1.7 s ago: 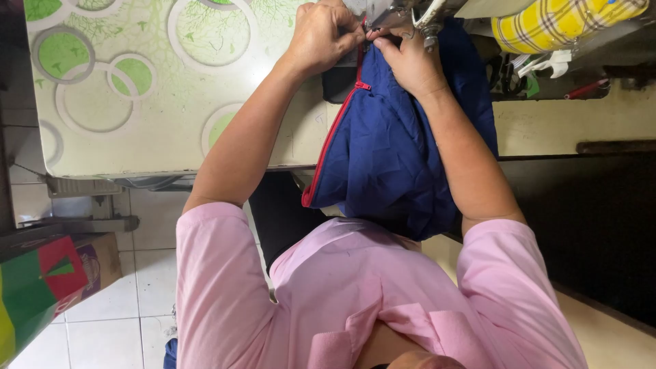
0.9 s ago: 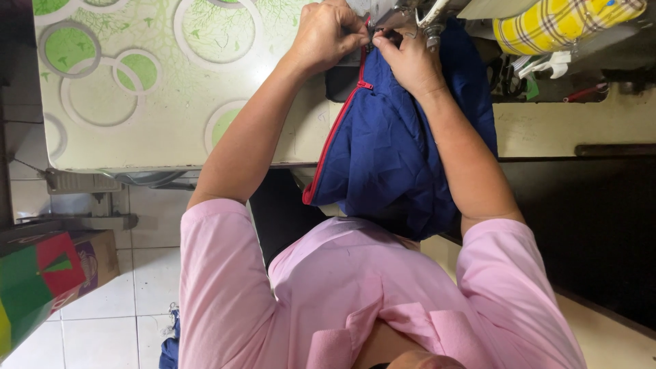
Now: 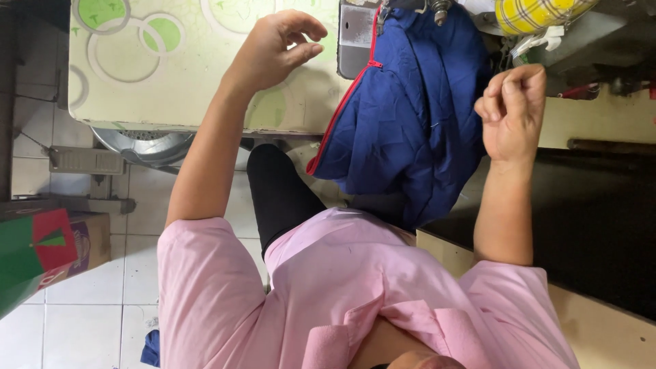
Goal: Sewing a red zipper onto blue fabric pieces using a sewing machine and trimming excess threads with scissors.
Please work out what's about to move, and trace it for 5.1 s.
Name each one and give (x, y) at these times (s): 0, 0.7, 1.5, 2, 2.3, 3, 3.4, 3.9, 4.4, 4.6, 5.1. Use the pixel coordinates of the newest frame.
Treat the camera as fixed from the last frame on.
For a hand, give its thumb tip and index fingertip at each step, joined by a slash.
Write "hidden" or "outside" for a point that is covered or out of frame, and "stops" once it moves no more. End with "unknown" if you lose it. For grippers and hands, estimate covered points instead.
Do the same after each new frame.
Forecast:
left hand: (321, 46)/(324, 36) (388, 87)/(384, 53) (391, 94)/(382, 54) (394, 92)/(383, 54) (394, 91)/(383, 54) (397, 88)/(384, 52) (397, 84)/(385, 48) (398, 82)/(385, 46) (394, 85)/(385, 49) (396, 81)/(384, 47) (397, 76)/(385, 43)
right hand: (509, 78)/(510, 83) (427, 60)/(423, 49) (402, 47)/(386, 36) (404, 44)/(387, 24) (405, 44)/(387, 24) (405, 45)/(384, 31) (405, 37)/(385, 27) (407, 33)/(385, 25) (402, 26)/(385, 28) stops

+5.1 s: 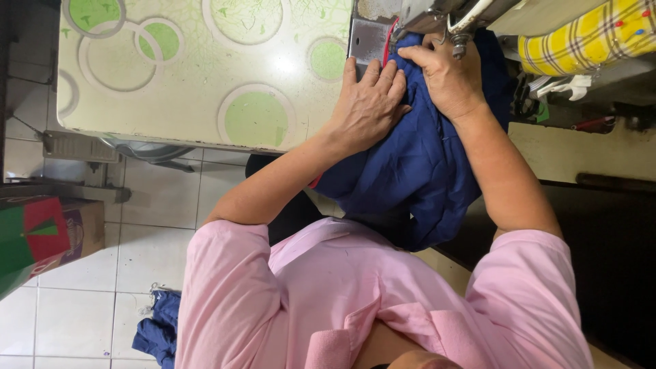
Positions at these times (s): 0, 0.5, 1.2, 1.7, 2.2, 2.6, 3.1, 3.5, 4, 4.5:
left hand: (409, 105)/(399, 70) (409, 103)/(400, 69) (386, 123)/(387, 102) (345, 125)/(364, 104) (379, 100)/(391, 69) (379, 87)/(390, 72) (379, 79)/(389, 71) (380, 77)/(386, 72) (377, 72)/(386, 68) (378, 68)/(388, 63)
right hand: (415, 53)/(404, 50) (417, 51)/(404, 47) (404, 73)/(394, 68) (412, 60)/(394, 68) (411, 65)/(394, 67) (412, 63)/(395, 67) (412, 61)/(394, 66) (416, 59)/(393, 63) (421, 58)/(392, 60) (416, 55)/(398, 58)

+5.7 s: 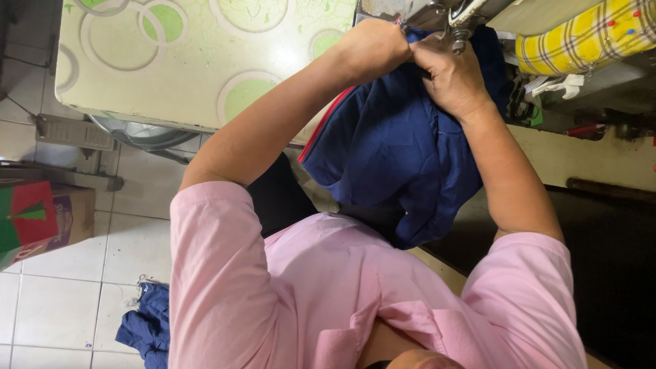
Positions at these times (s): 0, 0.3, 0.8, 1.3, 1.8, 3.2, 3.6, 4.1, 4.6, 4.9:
blue fabric garment with red zipper: (406, 135) (404, 135) (403, 132) (408, 131) (409, 130) (393, 130) stops
left hand: (396, 52)/(386, 57) (384, 57)/(390, 56) (386, 63)/(383, 63) (363, 115)/(378, 81) (350, 88)/(360, 71) (381, 95)/(378, 79) (369, 89)/(375, 75) (374, 68)/(375, 69) stops
right hand: (432, 65)/(415, 62) (418, 53)/(404, 61) (409, 57)/(395, 56) (410, 63)/(396, 68) (401, 73)/(395, 67) (413, 74)/(398, 67) (411, 59)/(396, 62) (412, 58)/(396, 62) (423, 64)/(394, 59) (415, 63)/(395, 60)

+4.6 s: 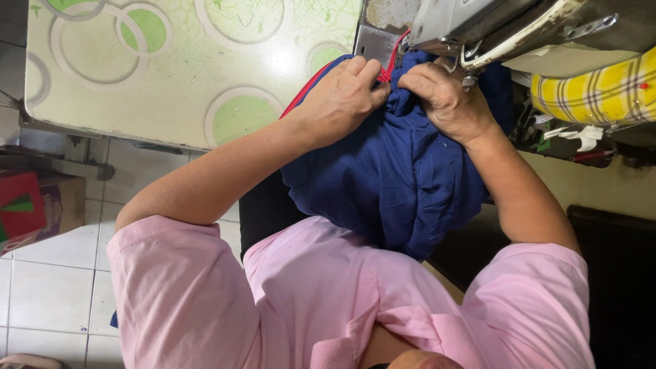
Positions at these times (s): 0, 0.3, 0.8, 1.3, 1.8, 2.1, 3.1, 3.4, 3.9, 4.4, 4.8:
blue fabric garment with red zipper: (395, 152) (395, 151) (392, 153) (401, 159) (407, 163) (407, 165) (404, 176) (399, 173) (392, 165) (391, 160) (391, 158)
left hand: (375, 91)/(376, 91) (375, 88)/(374, 94) (358, 101)/(366, 70) (386, 111)/(391, 74) (400, 98)/(388, 108) (398, 101)/(388, 109) (372, 139)/(371, 138) (347, 140)/(349, 138) (388, 110)/(381, 110) (403, 82)/(397, 82) (405, 83)/(393, 80)
right hand: (431, 85)/(400, 81) (421, 84)/(400, 82) (421, 85)/(400, 85) (433, 85)/(408, 85) (424, 74)/(414, 78) (422, 77)/(416, 79) (418, 92)/(406, 94) (423, 88)/(400, 89) (416, 103)/(394, 84) (418, 103)/(416, 106) (428, 105)/(404, 94)

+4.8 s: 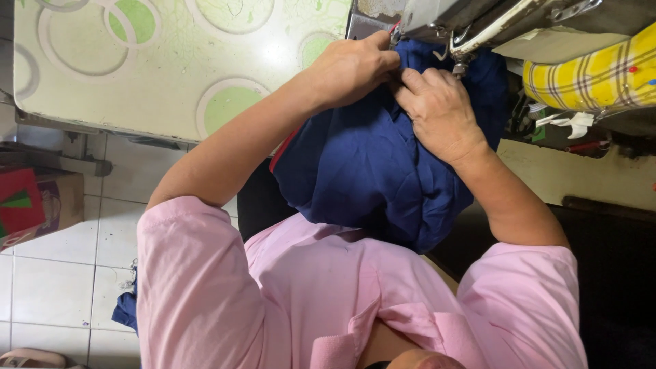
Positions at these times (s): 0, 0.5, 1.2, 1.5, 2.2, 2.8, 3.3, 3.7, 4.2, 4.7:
left hand: (395, 73)/(383, 70) (389, 70)/(383, 71) (388, 66)/(383, 70) (374, 63)/(379, 56) (368, 80)/(378, 67) (371, 86)/(374, 78) (371, 83)/(374, 76) (369, 82)/(376, 71) (375, 78)/(382, 61) (374, 77)/(382, 58)
right hand: (418, 95)/(394, 84) (415, 96)/(388, 79) (412, 94)/(395, 87) (407, 94)/(387, 76) (402, 75)/(389, 75) (406, 72)/(393, 76) (413, 69)/(394, 74) (413, 67)/(393, 69) (415, 61)/(398, 64) (405, 62)/(398, 56)

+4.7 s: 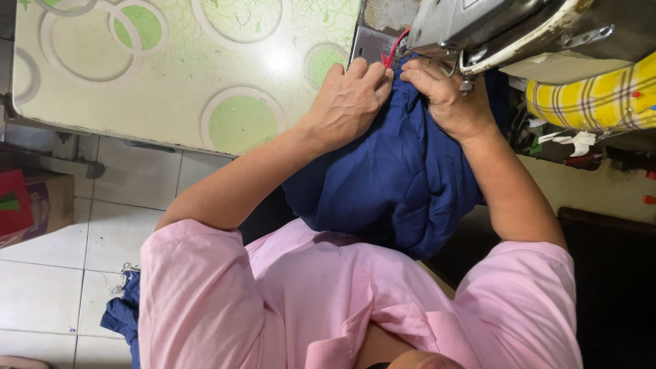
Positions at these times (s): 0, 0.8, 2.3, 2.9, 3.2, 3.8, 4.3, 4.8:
left hand: (379, 89)/(386, 71) (378, 86)/(393, 73) (380, 85)/(377, 85) (379, 84)/(376, 85) (382, 85)/(376, 87) (382, 83)/(377, 84) (382, 81)/(375, 85) (383, 80)/(381, 77)
right hand: (410, 74)/(403, 69) (408, 77)/(408, 72) (410, 73)/(407, 72) (404, 71)/(407, 69) (404, 68)/(409, 71) (405, 62)/(411, 64) (406, 69)/(411, 64) (569, 173)/(571, 163)

